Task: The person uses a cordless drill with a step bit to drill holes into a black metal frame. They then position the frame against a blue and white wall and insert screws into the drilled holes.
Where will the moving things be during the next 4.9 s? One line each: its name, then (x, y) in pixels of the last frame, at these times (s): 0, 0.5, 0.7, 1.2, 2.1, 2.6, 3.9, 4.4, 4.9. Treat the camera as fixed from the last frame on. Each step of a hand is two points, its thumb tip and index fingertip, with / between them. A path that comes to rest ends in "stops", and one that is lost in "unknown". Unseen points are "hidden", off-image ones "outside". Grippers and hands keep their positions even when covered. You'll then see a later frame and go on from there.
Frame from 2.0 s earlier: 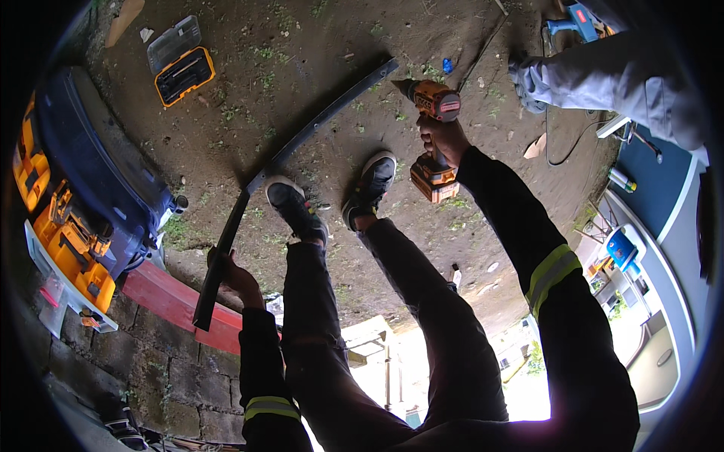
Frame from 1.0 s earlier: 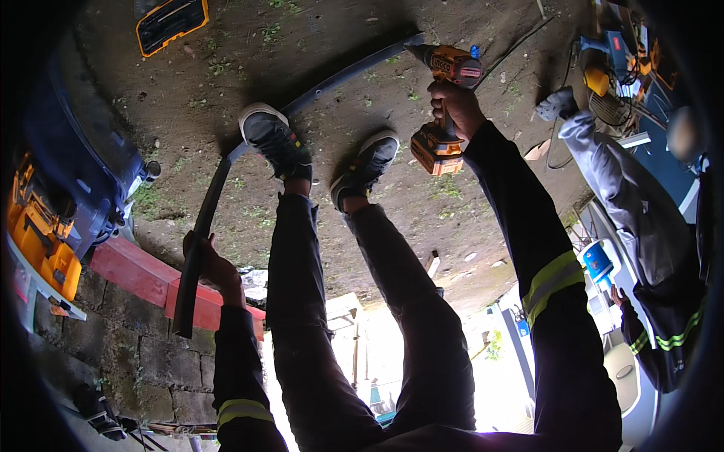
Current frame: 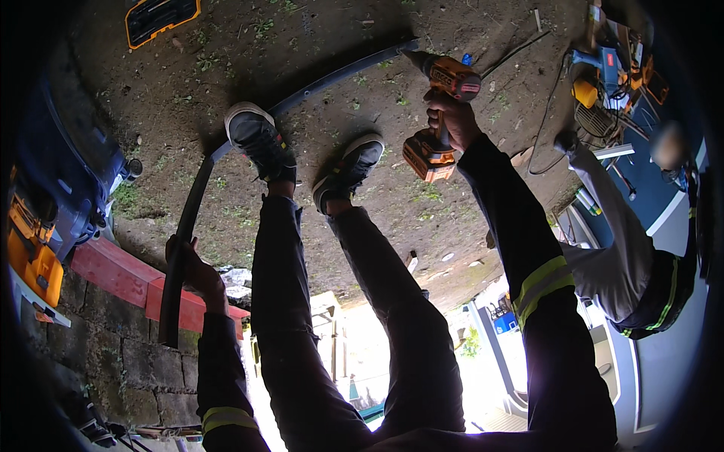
orange cordless drill with step bit: (443, 107) (450, 99) (458, 90) (456, 87) (447, 97) (406, 135) (349, 138) (354, 126) (345, 144)
black L-shaped metal frame: (278, 107) (278, 109) (278, 109) (279, 109) (277, 110) (271, 113) (226, 146) stops
right hand: (428, 104)/(431, 99) (431, 94)/(437, 89) (440, 90)/(446, 85) (438, 92)/(443, 85) (429, 91)/(432, 85) (386, 135)/(390, 131) (331, 146)/(341, 133) (338, 135)/(350, 126) (323, 150)/(333, 140)

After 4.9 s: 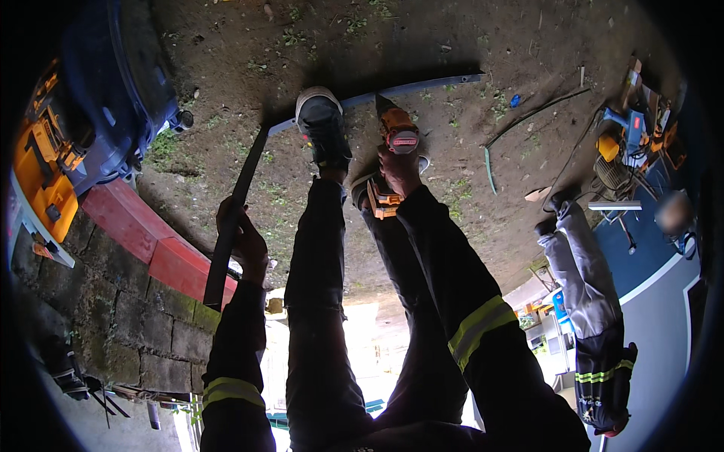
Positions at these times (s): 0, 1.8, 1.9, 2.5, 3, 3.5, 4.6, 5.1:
orange cordless drill with step bit: (396, 149) (410, 198) (406, 201) (289, 198) (275, 190) (280, 181) (294, 155) (290, 157)
black L-shaped metal frame: (292, 122) (300, 130) (299, 132) (267, 144) (263, 142) (267, 137) (281, 127) (277, 126)
left hand: (238, 208)/(233, 198) (243, 204)/(237, 194) (244, 204)/(239, 195) (246, 208)/(241, 194) (265, 202)/(247, 193) (270, 204)/(250, 192) (279, 204)/(260, 194) (276, 205)/(257, 193)
right hand: (375, 149)/(385, 143) (392, 174)/(399, 168) (392, 177)/(399, 168) (319, 180)/(325, 163) (311, 176)/(320, 157) (316, 172)/(323, 154) (327, 155)/(334, 141) (322, 162)/(333, 145)

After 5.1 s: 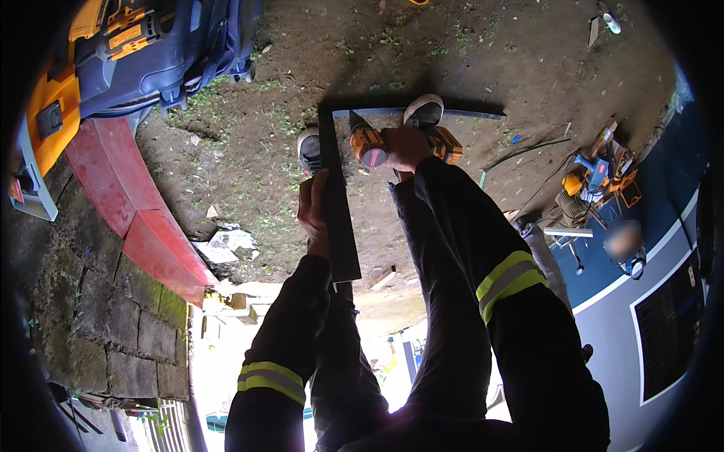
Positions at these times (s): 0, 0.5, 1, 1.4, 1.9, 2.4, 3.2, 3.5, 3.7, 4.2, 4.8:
orange cordless drill with step bit: (398, 145) (402, 146) (403, 148) (409, 173) (395, 68) (363, 35) (473, 83) (473, 83) (473, 83) hidden hidden
black L-shaped metal frame: (364, 112) (370, 110) (373, 111) (370, 114) (368, 112) (358, 111) (459, 158) (608, 176) (673, 216) (696, 240) hidden
left hand: (336, 187)/(325, 170) (340, 185)/(326, 170) (346, 183)/(329, 169) (342, 184)/(324, 167) (346, 199)/(323, 165) (339, 171)/(326, 167) (327, 276)/(321, 247) (466, 433)/(502, 320) (646, 386)/(672, 291) unknown
right hand: (376, 156)/(385, 143) (375, 158)/(384, 147) (379, 155)/(384, 146) (387, 173)/(394, 154) (374, 79)/(370, 56) (353, 41)/(349, 22) (447, 288)/(451, 274) (519, 284)/(516, 268) (660, 291)/(648, 260) unknown

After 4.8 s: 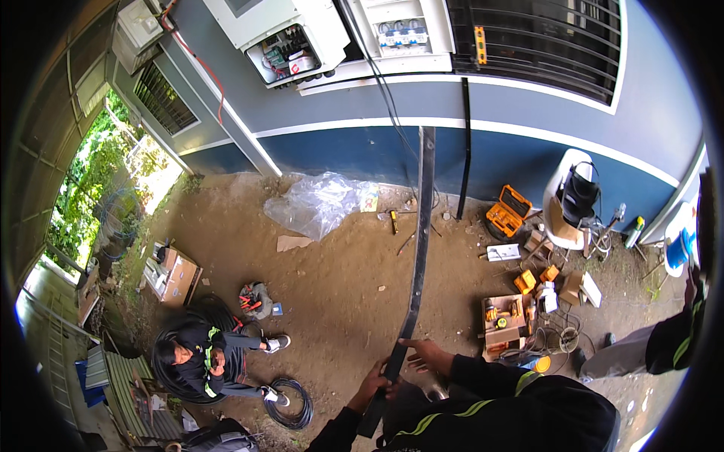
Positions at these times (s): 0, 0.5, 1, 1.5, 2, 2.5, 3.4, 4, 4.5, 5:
black L-shaped metal frame: (420, 271) (390, 187) (369, 170) (350, 166) (351, 138) (355, 140) (344, 145) (348, 146) (360, 139) (352, 140)
left hand: (388, 383)/(391, 357) (367, 261)/(372, 248) (329, 167)/(331, 169) (327, 123)/(328, 117) (337, 108)/(336, 102) (334, 107)/(331, 106) (363, 121)/(364, 117) (364, 119)/(364, 118) (365, 121)/(365, 118) (364, 133)/(363, 128)
right hand: (400, 342)/(407, 355) (376, 244)/(372, 246) (369, 214)/(379, 217) (355, 200)/(366, 204) (353, 192)/(363, 192) (357, 190)/(365, 190) (360, 184)/(368, 183) stops

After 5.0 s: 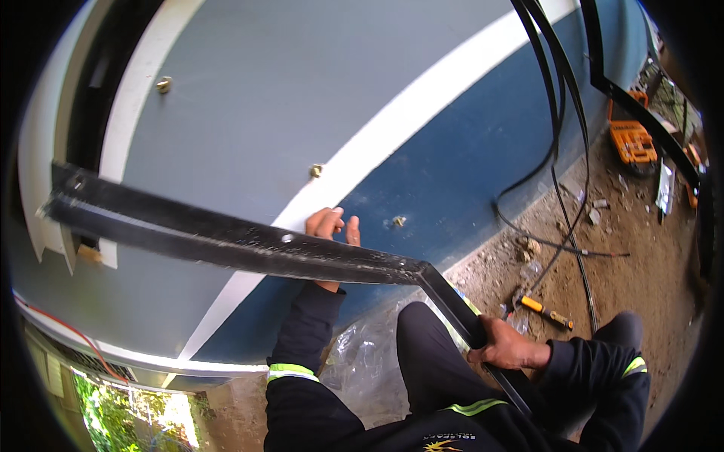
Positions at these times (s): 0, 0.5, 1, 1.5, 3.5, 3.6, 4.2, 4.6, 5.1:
black L-shaped metal frame: (334, 261) (330, 272) (333, 246) (338, 250) (346, 228) (347, 229) (346, 221) stops
left hand: (355, 217)/(341, 208) (397, 226)/(399, 222) (400, 235)/(402, 226) (297, 264)/(275, 235) (305, 227)/(298, 219) (305, 229)/(298, 221) (312, 223)/(301, 218) (311, 223)/(299, 216) (323, 224)/(309, 215)
right hand: (467, 355)/(473, 329) (461, 369)/(471, 334) (462, 353)/(472, 326) (450, 344)/(461, 318) (452, 336)/(454, 312) (452, 336)/(454, 313) (449, 332)/(455, 313) (451, 332)/(456, 314) (450, 337)/(454, 318)

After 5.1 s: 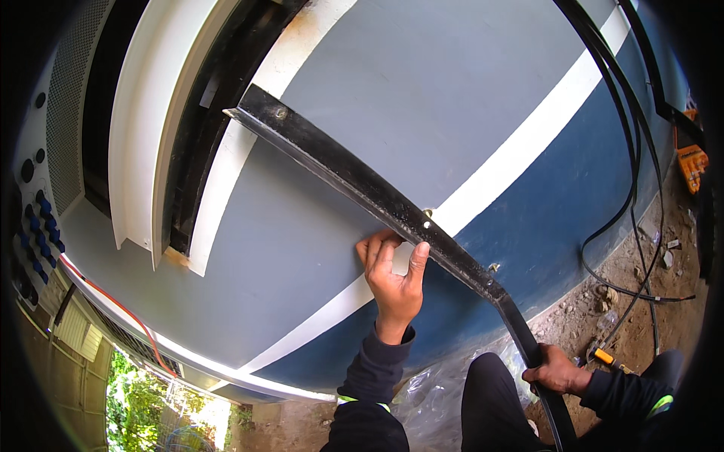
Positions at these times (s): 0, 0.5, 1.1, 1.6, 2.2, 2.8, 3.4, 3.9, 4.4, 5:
black L-shaped metal frame: (445, 251) (446, 248) (445, 250) (444, 248) (454, 254) (466, 255) (440, 238) (445, 242) stops
left hand: (425, 243)/(414, 236) (426, 243)/(416, 234) (416, 238)/(409, 232) (414, 236)/(407, 232) (413, 243)/(400, 234) (417, 242)/(403, 229) (441, 265)/(437, 257) (468, 275)/(477, 280) (467, 270)/(473, 279) (474, 285)/(474, 280)
right hand: (521, 376)/(527, 359) (525, 376)/(531, 362) (526, 373)/(534, 357) (526, 372)/(535, 355) (522, 369)/(533, 356) (530, 364)/(538, 350) (535, 361)/(541, 350) (534, 361)/(540, 353) (534, 361)/(541, 355) (527, 360)/(536, 351)

